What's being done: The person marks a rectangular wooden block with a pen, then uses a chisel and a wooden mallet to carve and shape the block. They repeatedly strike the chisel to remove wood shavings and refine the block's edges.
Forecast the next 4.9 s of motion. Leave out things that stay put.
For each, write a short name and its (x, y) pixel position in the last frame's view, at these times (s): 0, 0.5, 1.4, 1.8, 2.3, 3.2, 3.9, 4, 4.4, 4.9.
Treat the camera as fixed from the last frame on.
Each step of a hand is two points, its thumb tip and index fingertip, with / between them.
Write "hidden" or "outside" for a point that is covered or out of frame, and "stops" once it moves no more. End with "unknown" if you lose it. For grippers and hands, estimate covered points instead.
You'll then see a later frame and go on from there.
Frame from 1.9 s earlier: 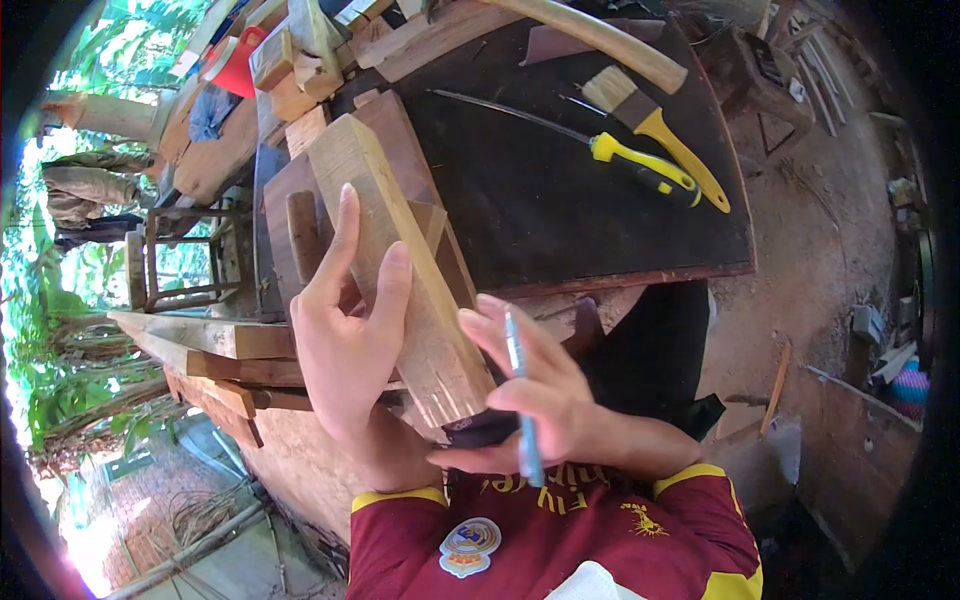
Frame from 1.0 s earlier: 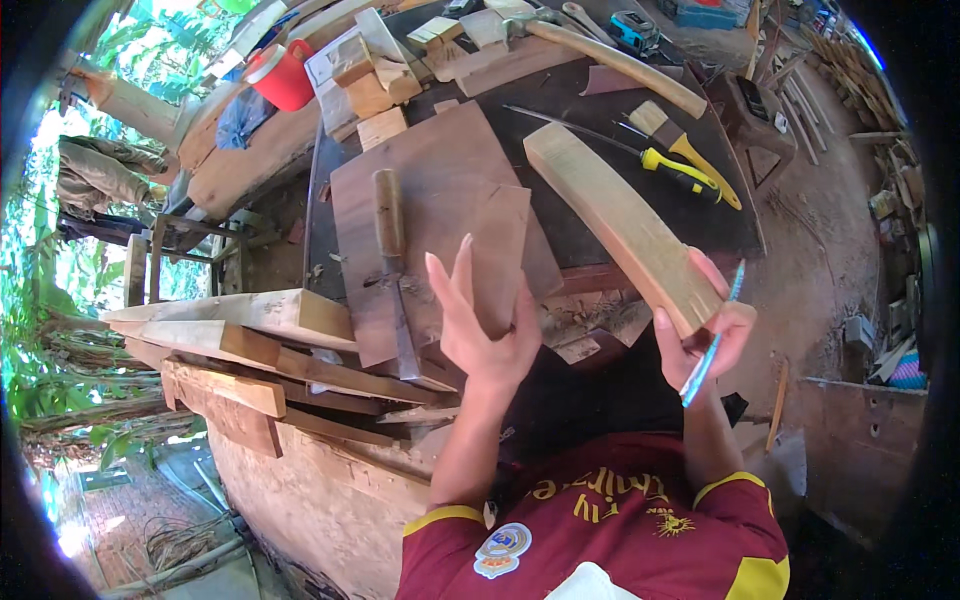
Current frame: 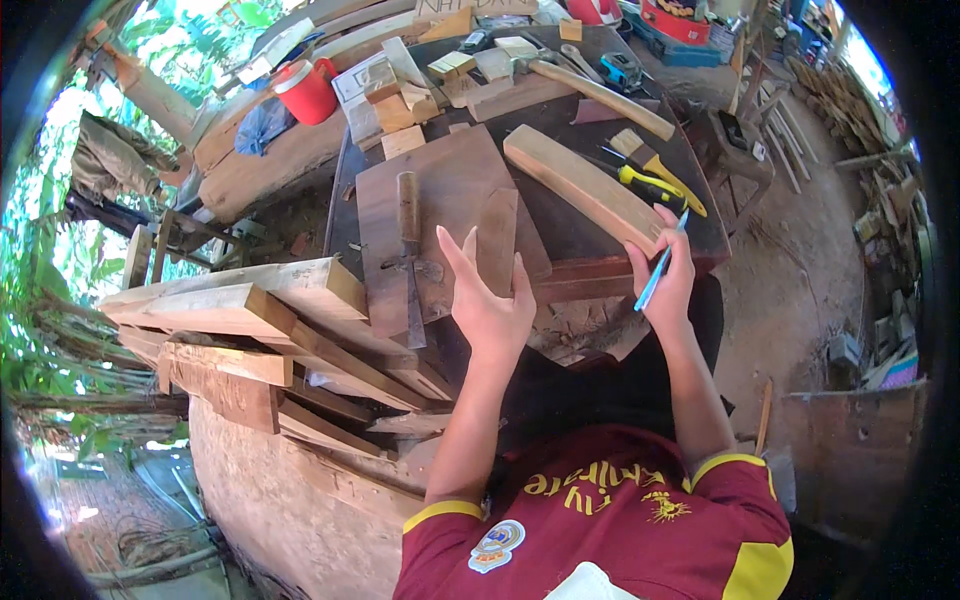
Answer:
long light wooden block: (588, 187) (588, 196) (581, 191) (574, 205) (573, 207) (567, 177) stops
light blue pen: (662, 261) (664, 272) (674, 270) (689, 297) (680, 303) (628, 246) (585, 239) stops
short brown wooden block with pen marks: (497, 240) (506, 246) (513, 224) (519, 225) (518, 222) (495, 234) (503, 236) stops
left hand: (516, 263)/(431, 228) (540, 302)/(462, 226) (542, 282)/(480, 221) (544, 269)/(496, 222) (559, 272)/(495, 226) (528, 279)/(494, 283) (537, 281)/(497, 289) stops
right hand: (631, 244)/(660, 246) (629, 251)/(660, 253) (623, 250)/(668, 252) (623, 274)/(680, 268) (611, 275)/(670, 280) (622, 236)/(577, 228) (534, 254)/(539, 262) stops

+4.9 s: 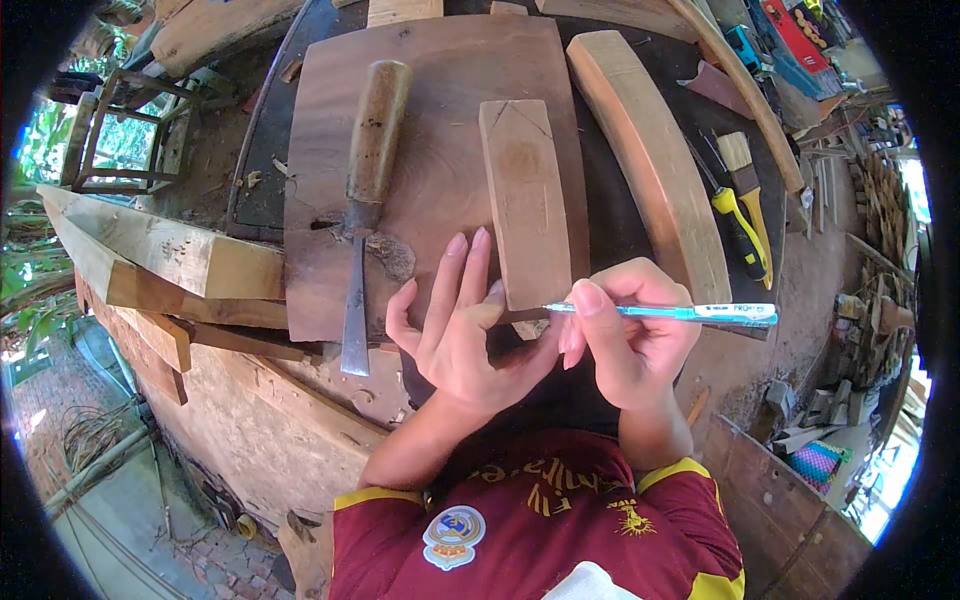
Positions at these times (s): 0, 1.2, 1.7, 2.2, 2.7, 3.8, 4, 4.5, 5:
long light wooden block: (655, 160) (655, 160) (670, 165) (469, 262) (456, 243) (441, 271) (440, 268) (439, 264) (435, 275)
light blue pen: (665, 312) (724, 358) (723, 351) (598, 455) (659, 365) (613, 327) stops
short brown wooden block with pen marks: (525, 202) (530, 207) (539, 205) (569, 217) (569, 217) (553, 208) stops
left hand: (553, 298)/(498, 302) (523, 302)/(480, 282) (527, 301)/(488, 283) (513, 325)/(430, 193) (471, 255)/(455, 190) (473, 253)/(456, 198) (468, 252)/(457, 199) (464, 254)/(453, 200) (475, 261)/(442, 193)
right hand: (579, 290)/(580, 300) (715, 292)/(728, 273) (683, 273)/(737, 294) (526, 410)/(597, 399) (589, 337)/(641, 310) (551, 307)/(583, 269) (551, 303)/(581, 267) (551, 306)/(584, 271) (553, 309)/(590, 274)

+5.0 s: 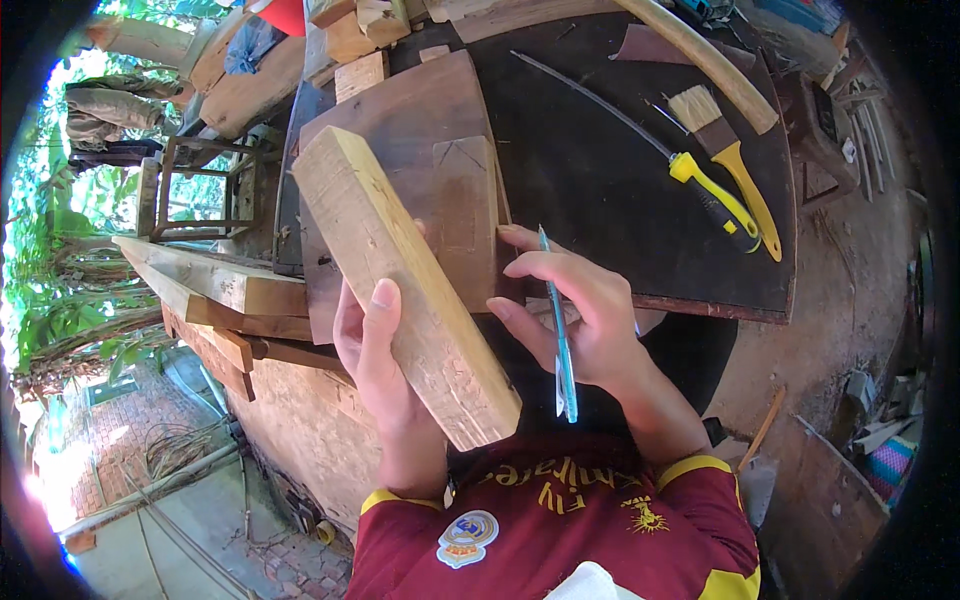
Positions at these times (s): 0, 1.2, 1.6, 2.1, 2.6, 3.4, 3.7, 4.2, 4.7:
light blue pen: (559, 324) (563, 323) (563, 323) (563, 321) (639, 247) (532, 229) (530, 276) (595, 283) (534, 261)
right hand: (501, 307)/(520, 272) (500, 308)/(522, 269) (500, 307)/(521, 268) (500, 306)/(523, 265) (544, 235)/(528, 216) (445, 255)/(464, 248) (451, 277)/(478, 274) (505, 290)/(508, 283) (467, 267)/(472, 258)

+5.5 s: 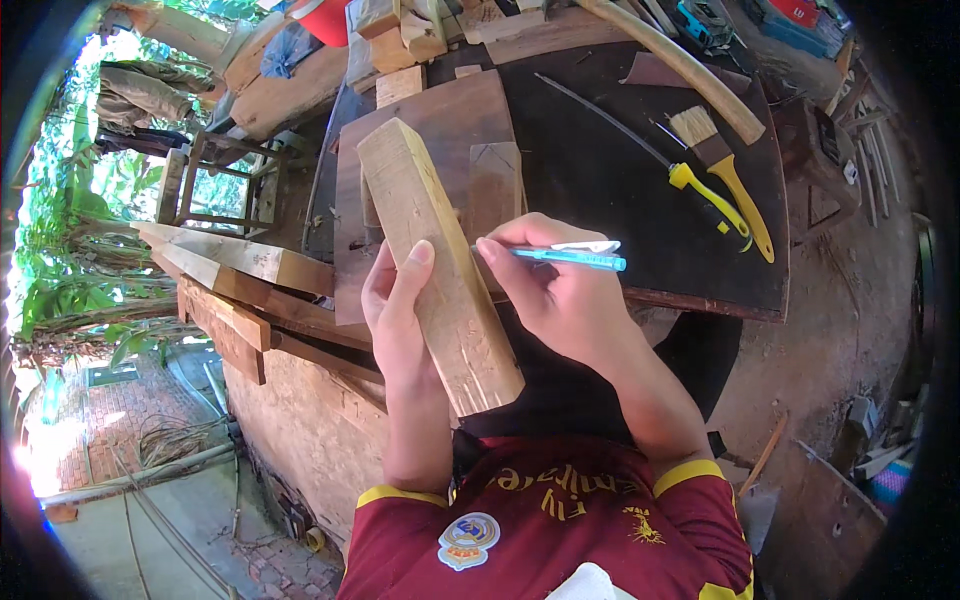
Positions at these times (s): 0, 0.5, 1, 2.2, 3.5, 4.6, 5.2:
long light wooden block: (441, 267) (442, 266) (439, 272) (447, 225) (449, 242) (449, 244) (457, 242)
light blue pen: (552, 255) (568, 304) (559, 287) (564, 276) (553, 295) (595, 259) (585, 263)
short brown wooden block with pen marks: (497, 201) (497, 201) (489, 220) (508, 251) (506, 257) (522, 249) (520, 250)
left hand: (424, 243)/(433, 217) (424, 241)/(432, 217) (409, 250)/(436, 222) (438, 221)/(419, 171) (465, 227)/(408, 149) (477, 237)/(414, 123) (483, 217)/(407, 124)
right hand: (489, 252)/(502, 253) (506, 299)/(519, 297) (522, 292)/(530, 252) (508, 286)/(542, 241) (506, 296)/(533, 262) (551, 280)/(560, 228) (543, 282)/(552, 234)

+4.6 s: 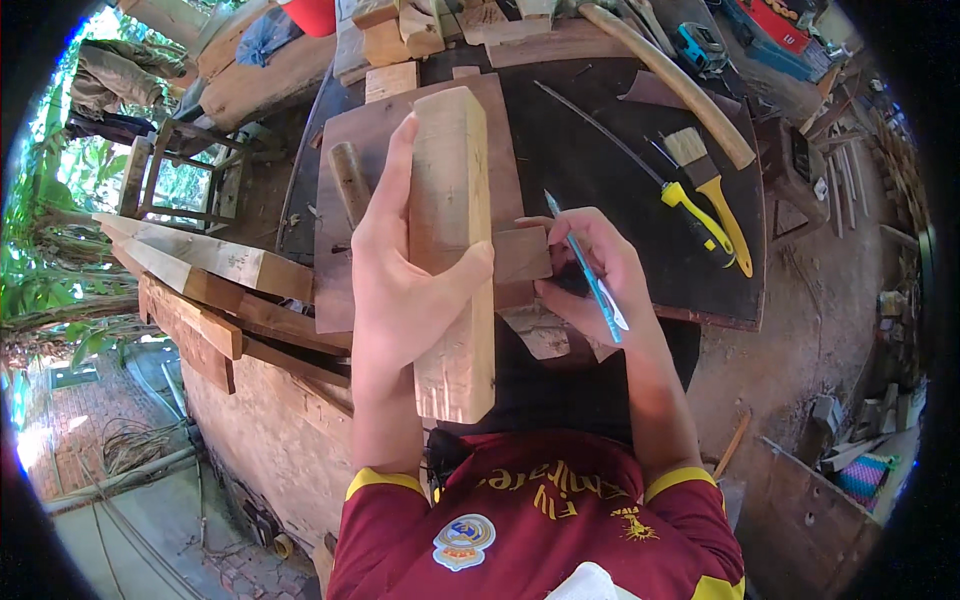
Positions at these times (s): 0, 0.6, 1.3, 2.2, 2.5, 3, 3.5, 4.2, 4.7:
light blue pen: (586, 270) (577, 273) (577, 275) (574, 198) (571, 195) (569, 193) (569, 195) (564, 196) (569, 205)
left hand: (482, 246)/(421, 120) (487, 225)/(413, 121) (478, 233)/(422, 135) (476, 234)/(403, 136) (473, 228)/(408, 128) (480, 233)/(410, 131) unknown
right hand: (541, 289)/(554, 238) (534, 290)/(547, 244) (534, 292)/(545, 242) (512, 207)/(518, 218) (502, 207)/(513, 219) (500, 208)/(515, 218) (501, 204)/(515, 219) (493, 208)/(513, 218) (501, 212)/(513, 219)

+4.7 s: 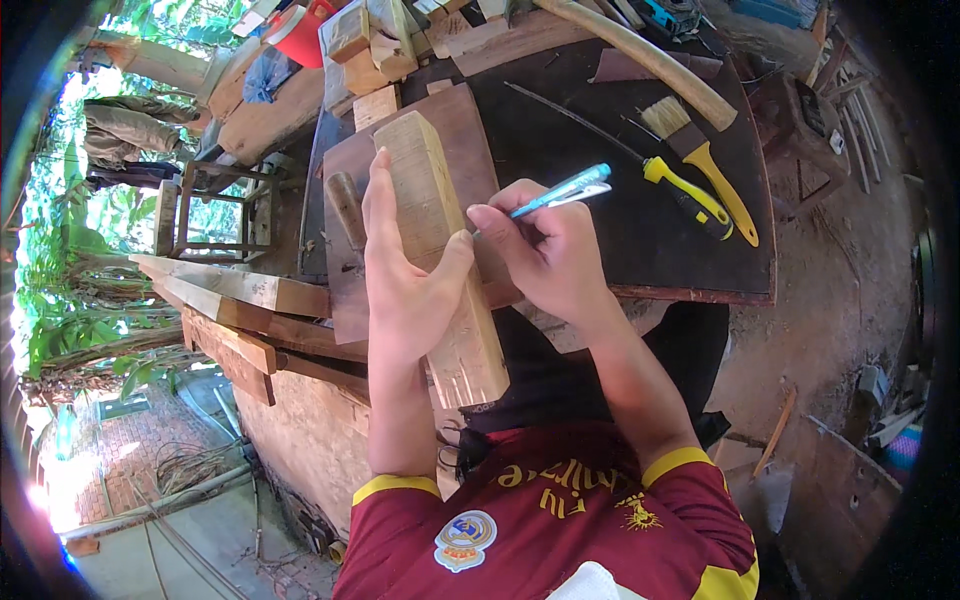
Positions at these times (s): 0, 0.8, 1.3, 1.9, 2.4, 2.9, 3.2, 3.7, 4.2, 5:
long light wooden block: (441, 258) (440, 268) (428, 281) stops
light blue pen: (543, 199) (553, 300) (532, 333) (539, 332) stops
short brown wooden block with pen marks: (494, 267) (498, 284) (485, 295) (484, 296) (488, 297) (485, 294) stops
left hand: (456, 239)/(386, 157) (451, 231)/(334, 186) (434, 243)/(326, 210) (431, 243)/(335, 204) (434, 237)/(332, 198) (430, 245)/(335, 191) (425, 242)/(331, 193) (426, 244)/(334, 190) (425, 242)/(338, 184) (425, 234)/(337, 190)
right hand: (476, 217)/(492, 222) (512, 313)/(525, 262) (502, 334)/(510, 298) (501, 335)/(510, 299) (507, 328)/(512, 299) (504, 336)/(514, 303) stops

